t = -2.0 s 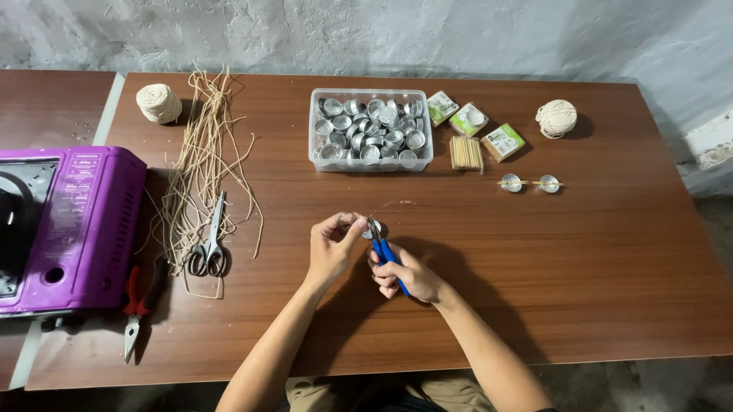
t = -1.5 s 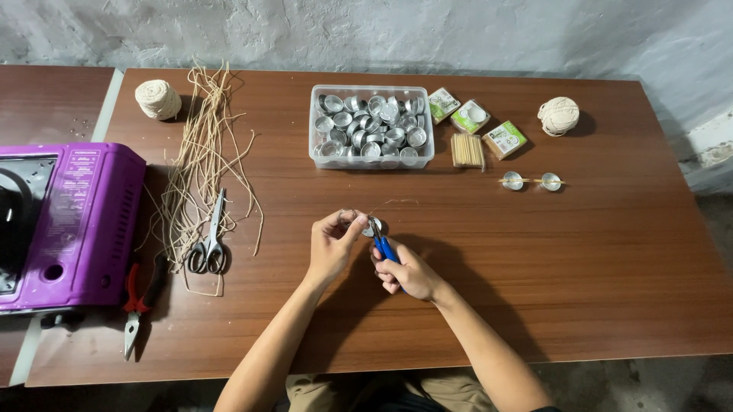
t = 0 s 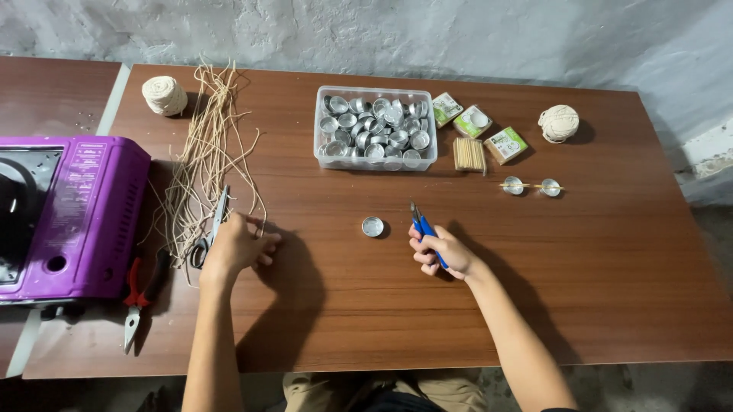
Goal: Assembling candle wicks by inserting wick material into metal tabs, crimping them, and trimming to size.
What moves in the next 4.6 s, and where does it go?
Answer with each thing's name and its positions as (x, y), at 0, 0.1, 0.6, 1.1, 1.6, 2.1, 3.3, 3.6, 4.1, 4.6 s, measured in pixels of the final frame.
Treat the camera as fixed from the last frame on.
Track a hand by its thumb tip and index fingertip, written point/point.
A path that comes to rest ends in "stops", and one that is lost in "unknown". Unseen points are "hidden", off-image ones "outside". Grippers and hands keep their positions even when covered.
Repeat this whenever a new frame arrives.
blue-handled cutters: (425, 231) (425, 231) (426, 234) (422, 235) (418, 240) (407, 255) (429, 207) (389, 227) (210, 206) (221, 214)
left hand: (275, 240)/(263, 228) (275, 242)/(263, 235) (223, 217)/(212, 213) (210, 217)/(205, 214) (326, 200)/(321, 195) (380, 219)/(382, 213) (324, 207)/(323, 203) (376, 247)/(376, 239) (199, 225)/(206, 217) (204, 225)/(211, 223)
right hand: (416, 249)/(416, 237) (417, 250)/(418, 238) (418, 252)/(418, 240) (416, 255)/(415, 244) (414, 258)/(413, 247) (412, 281)/(405, 268) (436, 215)/(428, 208) (400, 240)/(393, 235) (403, 235)/(401, 226) (405, 236)/(404, 230)

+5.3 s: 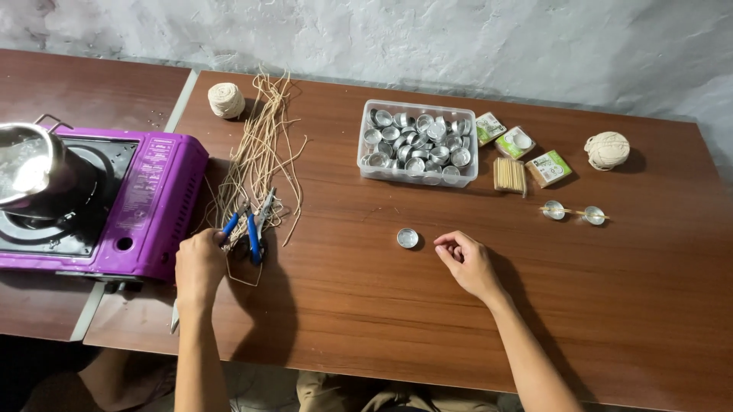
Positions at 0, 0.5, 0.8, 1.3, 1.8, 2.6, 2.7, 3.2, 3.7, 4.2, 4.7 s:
blue-handled cutters: (244, 225) (240, 220) (233, 217) (225, 221) stops
black-handled scissors: (259, 229) (259, 229) (259, 229) (254, 227) (256, 231) (252, 225) (282, 226) (387, 243) (405, 255) (415, 241) (409, 246)
left hand: (216, 235)/(222, 237) (218, 223)/(218, 229) (263, 240)/(251, 236) (265, 253)/(242, 244) (267, 252)/(239, 247) (248, 237)/(235, 222) (276, 230)/(265, 211) (396, 248)/(371, 216) (397, 262)/(377, 220) (293, 215)/(285, 209) (277, 217)/(278, 209)
right hand: (440, 250)/(438, 244) (438, 250)/(436, 244) (437, 250)/(436, 245) (438, 251)/(436, 245) (438, 251)/(436, 245) (438, 249)/(434, 241) (428, 253)/(423, 244) (402, 264)/(387, 239) (400, 283)/(394, 248) (429, 250)/(401, 248) (421, 256)/(395, 252)

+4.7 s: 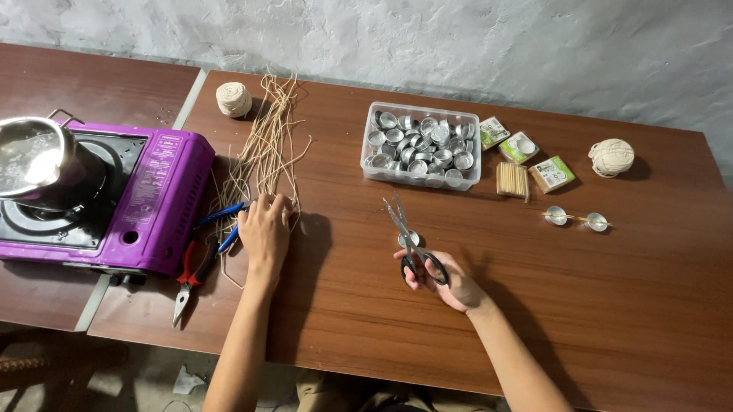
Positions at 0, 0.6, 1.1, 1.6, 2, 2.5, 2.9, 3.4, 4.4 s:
black-handled scissors: (413, 247) (413, 247) (415, 247) (415, 248) (414, 248) (410, 249) (386, 251) (380, 248) (376, 250)
long waxed wick strand: (295, 192) (295, 192) (293, 192) (292, 187) (298, 176) (308, 172) (322, 168) (323, 175) (319, 175)
left hand: (283, 216)/(284, 208) (293, 211)/(284, 202) (291, 214)/(279, 211) (286, 211)/(281, 211) (278, 204)/(276, 212) (313, 200)/(312, 207) (353, 203)/(340, 191) (354, 215)/(351, 190) (353, 212)/(341, 204)
right hand: (424, 258)/(399, 254) (425, 258)/(400, 253) (426, 258)/(399, 254) (427, 257)/(400, 253) (426, 257)/(399, 253) (418, 261)/(394, 255) (384, 274)/(378, 257) (375, 264)/(373, 253) (371, 267)/(367, 259)

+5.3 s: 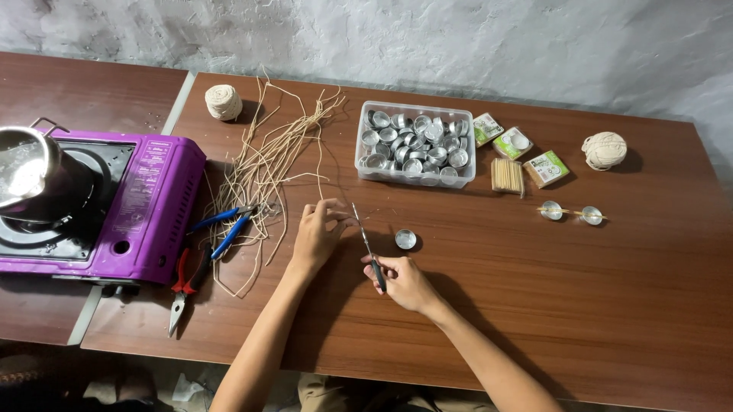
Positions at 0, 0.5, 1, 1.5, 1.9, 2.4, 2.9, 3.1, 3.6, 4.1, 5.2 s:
black-handled scissors: (370, 253) (370, 254) (370, 254) (383, 249) (431, 229) (434, 226) (399, 236) (385, 232) (249, 262) (262, 253) (255, 255)
long waxed wick strand: (320, 183) (320, 185) (320, 186) (291, 182) (280, 196) (285, 204) stops
left hand: (355, 221)/(341, 207) (355, 224)/(341, 204) (356, 224)/(341, 206) (316, 219)/(315, 217) (281, 233)/(280, 229) (361, 263)/(357, 244) (412, 277)/(401, 240) (406, 275)/(396, 241) (251, 261)/(255, 255) (267, 272)/(244, 248) (340, 189)/(330, 189)
right hand: (366, 270)/(361, 270) (364, 267)/(362, 278) (363, 268)/(361, 272) (379, 265)/(371, 255) (422, 248)/(425, 228) (425, 249)/(429, 223) (403, 266)/(401, 244) (403, 262)/(402, 242) (426, 247)/(425, 239) (429, 246)/(428, 238) (432, 239)/(432, 233)

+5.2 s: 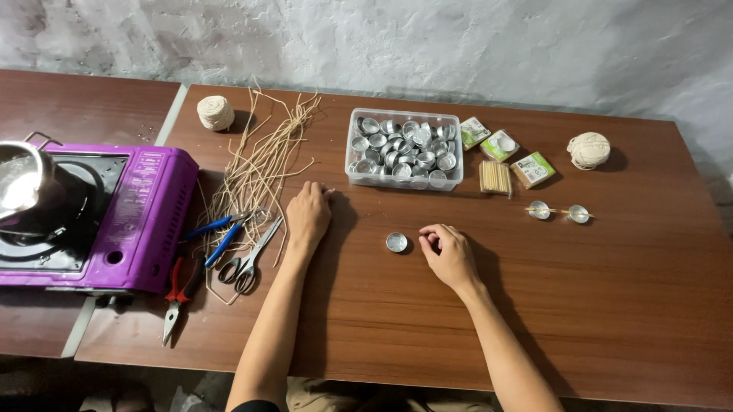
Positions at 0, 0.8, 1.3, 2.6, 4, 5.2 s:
pack of toothpicks: (495, 177) (495, 177) (495, 177) (477, 195) stops
left hand: (331, 193)/(321, 193) (347, 205)/(340, 199) (352, 214)/(347, 204) (346, 200)/(345, 197) stops
right hand: (422, 240)/(422, 234) (424, 234)/(424, 228) (450, 220)/(450, 218) (464, 196)/(487, 185) (494, 223)/(497, 225) (496, 231)/(497, 234)

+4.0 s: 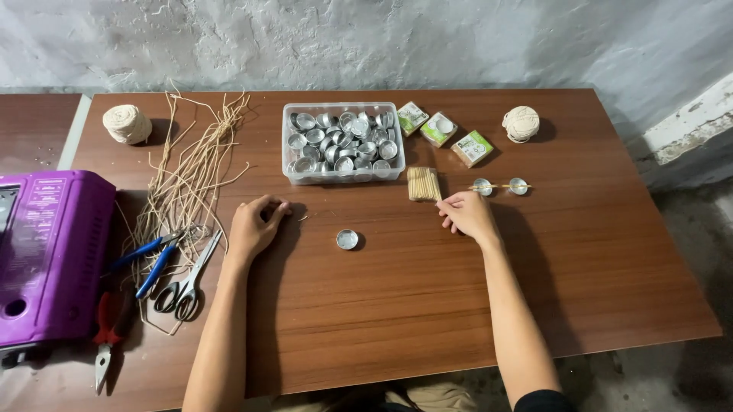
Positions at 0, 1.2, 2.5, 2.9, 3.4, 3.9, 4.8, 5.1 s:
wooden toothpicks: hidden (439, 201) (441, 199) (439, 200) (441, 203) (405, 225) (365, 240) (364, 232)
left hand: (289, 205)/(287, 205) (289, 206)/(288, 204) (291, 206)/(288, 204) (291, 206)/(288, 205) (291, 206)/(287, 205) (299, 206)/(298, 202) (355, 239)/(356, 231) (350, 230)/(348, 222)
right hand: (439, 207)/(443, 208) (442, 214)/(444, 216) (443, 211)/(445, 212) (443, 215)/(444, 217) (447, 222)/(445, 224) (414, 242)/(411, 242) (376, 248)/(381, 248) (370, 241)/(370, 234)

